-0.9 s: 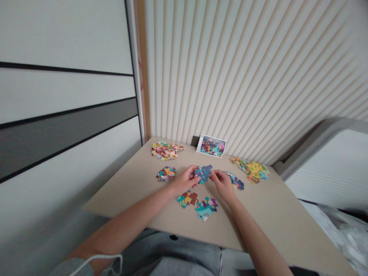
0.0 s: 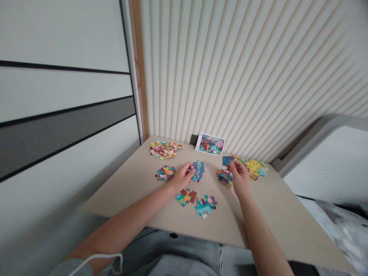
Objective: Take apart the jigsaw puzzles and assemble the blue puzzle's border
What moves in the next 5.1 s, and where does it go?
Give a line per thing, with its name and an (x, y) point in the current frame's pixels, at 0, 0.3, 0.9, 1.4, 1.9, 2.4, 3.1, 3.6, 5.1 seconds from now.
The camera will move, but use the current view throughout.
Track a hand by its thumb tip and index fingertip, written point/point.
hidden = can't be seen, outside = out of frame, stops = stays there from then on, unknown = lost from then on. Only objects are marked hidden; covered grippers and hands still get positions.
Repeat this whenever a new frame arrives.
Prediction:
dark blue corner puzzle piece: (228, 161) (238, 162) (239, 163) (224, 177) hidden hidden hidden hidden hidden
blue patterned edge puzzle piece: (198, 169) (199, 169) (199, 170) (199, 170) (204, 173) (210, 169) (228, 176) hidden hidden
blue puzzle piece with yellow streak: hidden hidden hidden hidden hidden (199, 173) (198, 172) (202, 175) (217, 172)
left hand: (196, 170)/(196, 167) (196, 170)/(196, 168) (196, 171)/(196, 168) (197, 171)/(197, 168) (199, 174)/(200, 172) (199, 174)/(198, 171) (198, 172)/(196, 171) (202, 181)/(202, 175) (201, 179)/(201, 177)
right hand: (231, 164)/(230, 162) (242, 164)/(241, 164) (242, 165)/(244, 160) (231, 171)/(230, 167) (207, 176)/(206, 170) (215, 170)/(213, 169) (235, 168)/(234, 168) (206, 175)/(204, 169) (224, 169)/(223, 167)

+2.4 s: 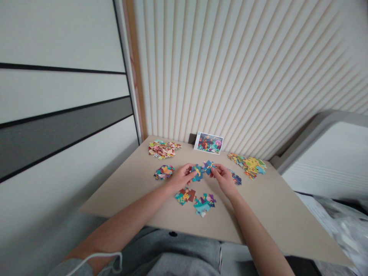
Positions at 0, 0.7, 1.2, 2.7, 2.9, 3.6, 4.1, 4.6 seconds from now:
blue patterned edge puzzle piece: (208, 167) (226, 174) hidden hidden hidden hidden hidden hidden
blue puzzle piece with yellow streak: (197, 172) (197, 171) (201, 174) (216, 170) hidden hidden hidden hidden
dark blue and orange puzzle pieces: hidden hidden hidden (201, 175) (199, 173) (177, 171) (163, 170) (163, 170)
left hand: (197, 173)/(197, 170) (196, 170)/(194, 170) (201, 180)/(200, 173) (200, 178)/(200, 175) (197, 172)/(198, 168) (169, 163)/(170, 164) (187, 170)/(192, 165) (195, 173)/(194, 169)
right hand: (213, 169)/(211, 167) (233, 166)/(232, 166) (204, 173)/(203, 167) (223, 167)/(221, 165) (208, 172)/(205, 168) (196, 177)/(197, 169) (200, 181)/(196, 173) (202, 176)/(203, 165)

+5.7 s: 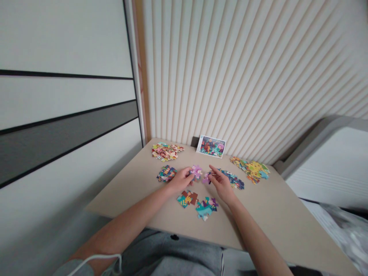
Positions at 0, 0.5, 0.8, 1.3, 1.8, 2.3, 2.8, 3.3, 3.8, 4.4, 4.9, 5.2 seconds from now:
bunch of pink and purple puzzle pieces: (198, 172) (197, 177) (195, 173) (181, 158) (168, 173) (171, 177) (167, 173) stops
brown puzzle piece: (193, 198) (193, 198) (193, 198) (194, 193) (202, 180) (199, 179) (200, 178) (185, 181) stops
turquoise puzzle piece: (204, 210) (204, 210) (204, 210) (204, 210) (204, 210) (204, 210) (204, 210) (204, 210) (207, 202) (184, 187) stops
teal, yellow and brown puzzle piece: (184, 200) (184, 200) (184, 200) (184, 200) (184, 200) (184, 200) (184, 200) (192, 202) (187, 204) (189, 204) (190, 197) (191, 198)
purple and teal puzzle piece: (212, 203) (212, 203) (212, 203) (212, 203) (212, 203) (212, 203) (212, 203) (212, 203) (212, 204) (212, 204) (204, 205) (198, 198)
left hand: (197, 174)/(196, 176) (199, 183)/(197, 179) (197, 177)/(196, 173) (182, 162)/(180, 160) (170, 176)/(169, 167) (171, 175)/(173, 166) (186, 204)/(190, 195) (187, 210)/(191, 203) (184, 212)/(191, 202) (182, 211)/(190, 207) (184, 203)/(191, 200) (186, 204)/(195, 201)
right hand: (209, 176)/(208, 168) (203, 177)/(206, 177) (205, 178)/(204, 170) (194, 204)/(193, 192) (207, 180)/(203, 175) (204, 180)/(200, 174) (206, 178)/(204, 172) (206, 193)/(201, 188) (212, 210)/(209, 196) (210, 211)/(205, 194) (205, 205)/(203, 201) (195, 200)/(195, 200)

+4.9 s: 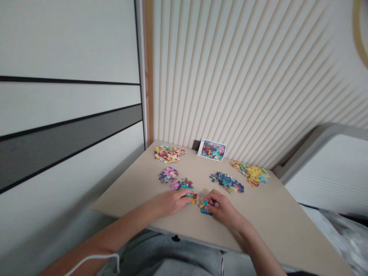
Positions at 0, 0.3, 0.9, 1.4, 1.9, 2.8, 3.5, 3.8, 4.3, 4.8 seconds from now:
bunch of pink and purple puzzle pieces: (170, 176) (170, 176) (178, 179) (193, 197) (181, 192) hidden hidden hidden hidden hidden
brown puzzle piece: (187, 183) (187, 183) (187, 183) (189, 184) (190, 184) (189, 183) (184, 182) (178, 185) (179, 187) hidden
turquoise puzzle piece: (186, 187) (186, 187) (186, 187) (199, 200) (188, 197) (188, 191) (182, 184) (176, 190) stops
teal, yellow and brown puzzle piece: (192, 199) (193, 199) (222, 190) (221, 191) (221, 191) (221, 191) (221, 191) (221, 191) (221, 191) (209, 194)
purple and teal puzzle piece: (206, 206) (200, 200) (226, 193) hidden hidden (228, 187) (228, 187) (228, 187) (228, 191) (219, 188)
pile of blue, teal and purple puzzle pieces: (168, 176) (168, 176) (176, 181) (177, 183) (175, 181) (174, 180) (175, 177) (171, 184) (170, 182) (165, 174)
pile of dark blue puzzle pieces: (227, 182) (227, 182) (223, 181) (223, 182) (221, 182) (226, 177) (226, 177) (226, 177) (221, 181) (209, 181)
left hand: (186, 204)/(193, 201) (188, 205)/(196, 202) (177, 184)/(181, 176) (194, 206)/(200, 187) (185, 200)/(195, 190) (180, 209)/(180, 202) (174, 189)/(184, 180) (174, 183)/(178, 181) (171, 179)/(177, 179) (202, 194)/(208, 177)
right hand: (206, 206)/(204, 203) (197, 201)/(197, 201) (227, 183)/(228, 175) (225, 185)/(227, 176) (224, 185)/(225, 176) (187, 200)/(183, 191) (189, 197)/(183, 191) (188, 202)/(180, 192) (221, 179)/(221, 171) (213, 186)/(211, 173)

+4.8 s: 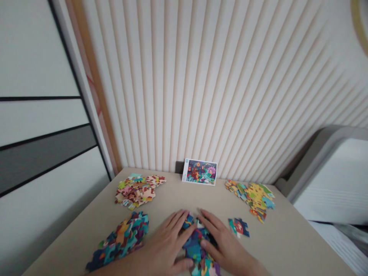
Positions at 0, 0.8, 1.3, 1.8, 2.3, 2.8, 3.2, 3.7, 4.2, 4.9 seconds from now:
blue puzzle piece with red arc: hidden hidden hidden (199, 257) (199, 257) (199, 257) (199, 257) (199, 257) (198, 255) (204, 245)
teal, yellow and brown puzzle piece: (200, 269) outside stops
purple and teal puzzle piece: (213, 269) (214, 269) (214, 269) (214, 269) (214, 269) (214, 269) (214, 269) (215, 248) hidden hidden
pile of dark blue puzzle pieces: (197, 242) (203, 243) (201, 247) (201, 243) (203, 252) (205, 252) (229, 233) (222, 234) (228, 227) (228, 227)
navy and teal puzzle piece: hidden hidden hidden hidden hidden hidden hidden hidden (182, 222) (172, 210)
left hand: (188, 266)/(197, 227) (185, 243)/(192, 220) (189, 275)/(195, 223) (187, 240)/(191, 226) (187, 258)/(192, 243) (186, 255)/(195, 226) (181, 232)/(189, 215) (187, 245)/(190, 233) (182, 238)/(190, 222) (176, 213)/(178, 202)
right hand: (205, 242)/(200, 216) (219, 223)/(214, 218) (211, 238)/(210, 225) (212, 245)/(205, 225) (217, 243)/(212, 225) (220, 260)/(210, 227) (225, 249)/(219, 232) (218, 263)/(215, 248) outside/(195, 248) (206, 269)/(197, 253)

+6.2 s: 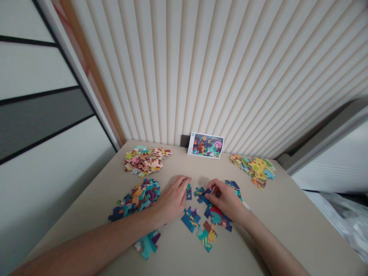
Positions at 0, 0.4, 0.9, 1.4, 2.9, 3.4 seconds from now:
dark blue corner puzzle piece: (206, 195) (215, 180) (213, 176) stops
white and teal puzzle piece: (247, 207) (247, 207) hidden hidden (261, 213) (257, 213)
left hand: (183, 192)/(193, 180) (182, 192)/(194, 182) (181, 188)/(192, 180) (182, 191)/(195, 185) (189, 200)/(202, 199) (202, 266)/(210, 257)
right hand: (208, 194)/(208, 188) (220, 180)/(217, 174) (218, 179)/(216, 173) (212, 183)/(210, 180) (266, 209)/(264, 207) (235, 186)/(236, 177)

